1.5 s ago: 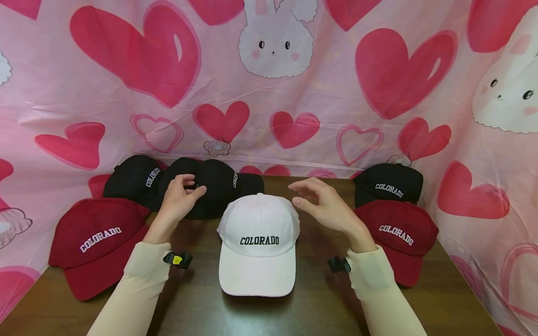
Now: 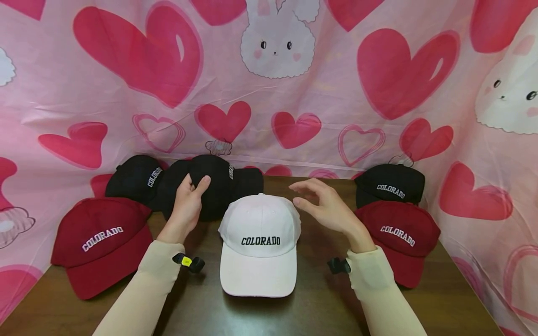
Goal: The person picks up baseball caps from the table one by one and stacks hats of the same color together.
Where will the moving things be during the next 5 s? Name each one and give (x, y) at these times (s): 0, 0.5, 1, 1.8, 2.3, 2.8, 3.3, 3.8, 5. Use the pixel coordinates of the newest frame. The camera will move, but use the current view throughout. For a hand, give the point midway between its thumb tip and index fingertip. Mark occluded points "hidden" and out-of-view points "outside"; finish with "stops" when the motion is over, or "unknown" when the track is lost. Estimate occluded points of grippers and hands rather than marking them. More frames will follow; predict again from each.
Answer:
black baseball cap: (217, 181) (215, 162) (252, 177) (277, 234) (283, 245) (302, 245) (342, 235) (349, 234) (344, 243)
left hand: (206, 175) (195, 156) (223, 169) (250, 217) (259, 218) (277, 215) (316, 197) (331, 190) (325, 206)
right hand: (293, 197) (304, 188) (319, 176) (304, 200) (304, 211) (330, 214) (375, 208) (382, 213) (369, 222)

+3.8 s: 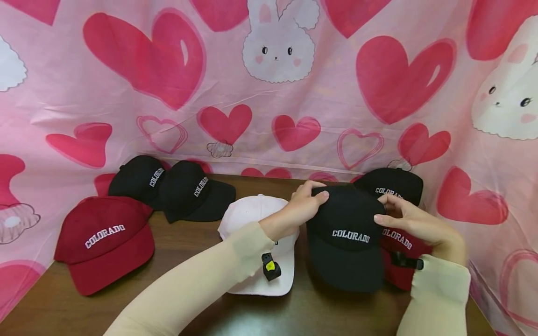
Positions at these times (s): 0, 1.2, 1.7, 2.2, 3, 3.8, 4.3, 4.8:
black baseball cap: (346, 235) (342, 243) (334, 242) stops
black baseball cap: (192, 190) (192, 190) (192, 190) (192, 190) (192, 190) (192, 190) (192, 190) (207, 185)
left hand: (329, 192) (323, 208) (321, 204) (324, 206) (264, 164) (174, 163) (153, 175) (171, 184)
right hand: (379, 215) (366, 225) (358, 223) (362, 223) (367, 199) (356, 192) (328, 196) (317, 200)

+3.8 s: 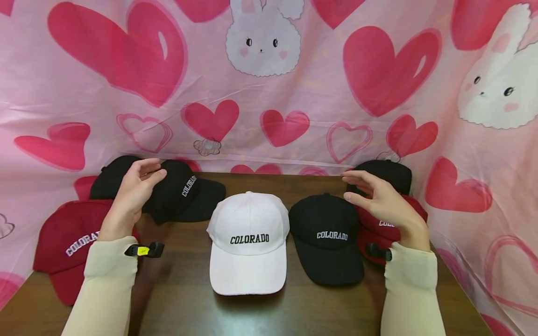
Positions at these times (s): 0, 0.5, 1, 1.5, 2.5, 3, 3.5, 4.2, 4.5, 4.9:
black baseball cap: (182, 190) (182, 190) (183, 190) (178, 186) (206, 169) (246, 199) (266, 233) (282, 250) (296, 251) (322, 244)
left hand: (158, 163) (137, 176) (156, 185) (163, 172) (172, 151) (216, 178) (248, 207) (262, 216) (272, 213) (304, 204)
right hand: (346, 187) (317, 192) (307, 196) (307, 198) (309, 192) (307, 188) (299, 195) (315, 211) (327, 211) (353, 205)

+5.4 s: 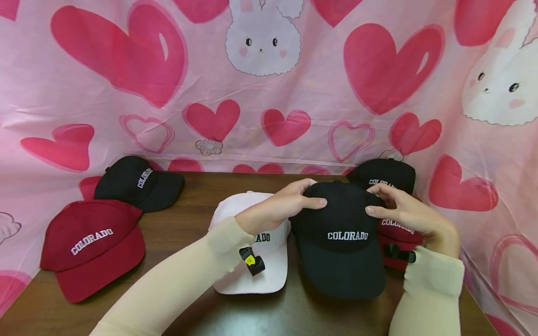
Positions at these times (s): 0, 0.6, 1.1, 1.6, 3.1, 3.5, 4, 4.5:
black baseball cap: (339, 237) (339, 239) (330, 237) (329, 238) (328, 239) stops
black baseball cap: (383, 175) (383, 175) (383, 175) (383, 175) (383, 175) (383, 175) (383, 175) (371, 178)
left hand: (326, 199) (324, 205) (317, 204) (314, 199) (315, 202) (314, 195) (307, 203) (299, 212)
right hand: (369, 204) (365, 210) (360, 211) (359, 209) (359, 200) (369, 174) (396, 154) (398, 159)

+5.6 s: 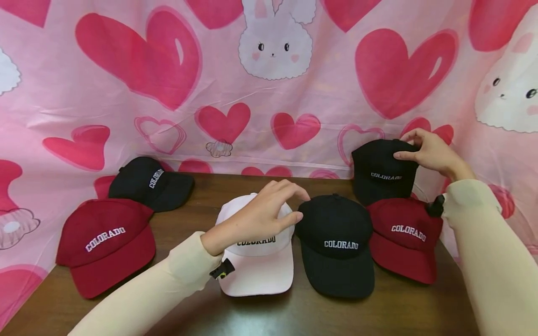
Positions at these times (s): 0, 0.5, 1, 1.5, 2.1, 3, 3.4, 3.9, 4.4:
black baseball cap: (385, 170) (399, 144) (390, 178) (363, 222) (351, 241) (351, 247) (350, 245) (346, 245) (344, 249)
left hand: (305, 211) (305, 195) (314, 182) (325, 189) (339, 212) (334, 200) (332, 199) (328, 209) (332, 221)
right hand: (402, 147) (433, 123) (430, 153) (400, 194) (374, 207) (388, 198) (379, 197) (371, 203) (367, 209)

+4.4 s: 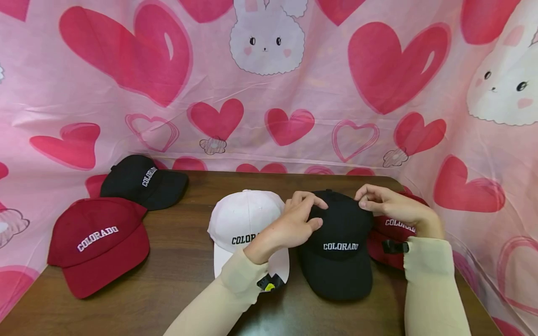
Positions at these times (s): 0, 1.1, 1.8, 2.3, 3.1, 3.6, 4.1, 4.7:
black baseball cap: (141, 182) (141, 182) (141, 182) (141, 182) (141, 182) (149, 180) (155, 180) (162, 181)
left hand: (326, 216) (329, 227) (275, 183) (205, 155) (129, 163) (118, 172) (121, 176) (136, 179)
right hand: (361, 204) (357, 210) (354, 194) (336, 189) (320, 198) (305, 209) stops

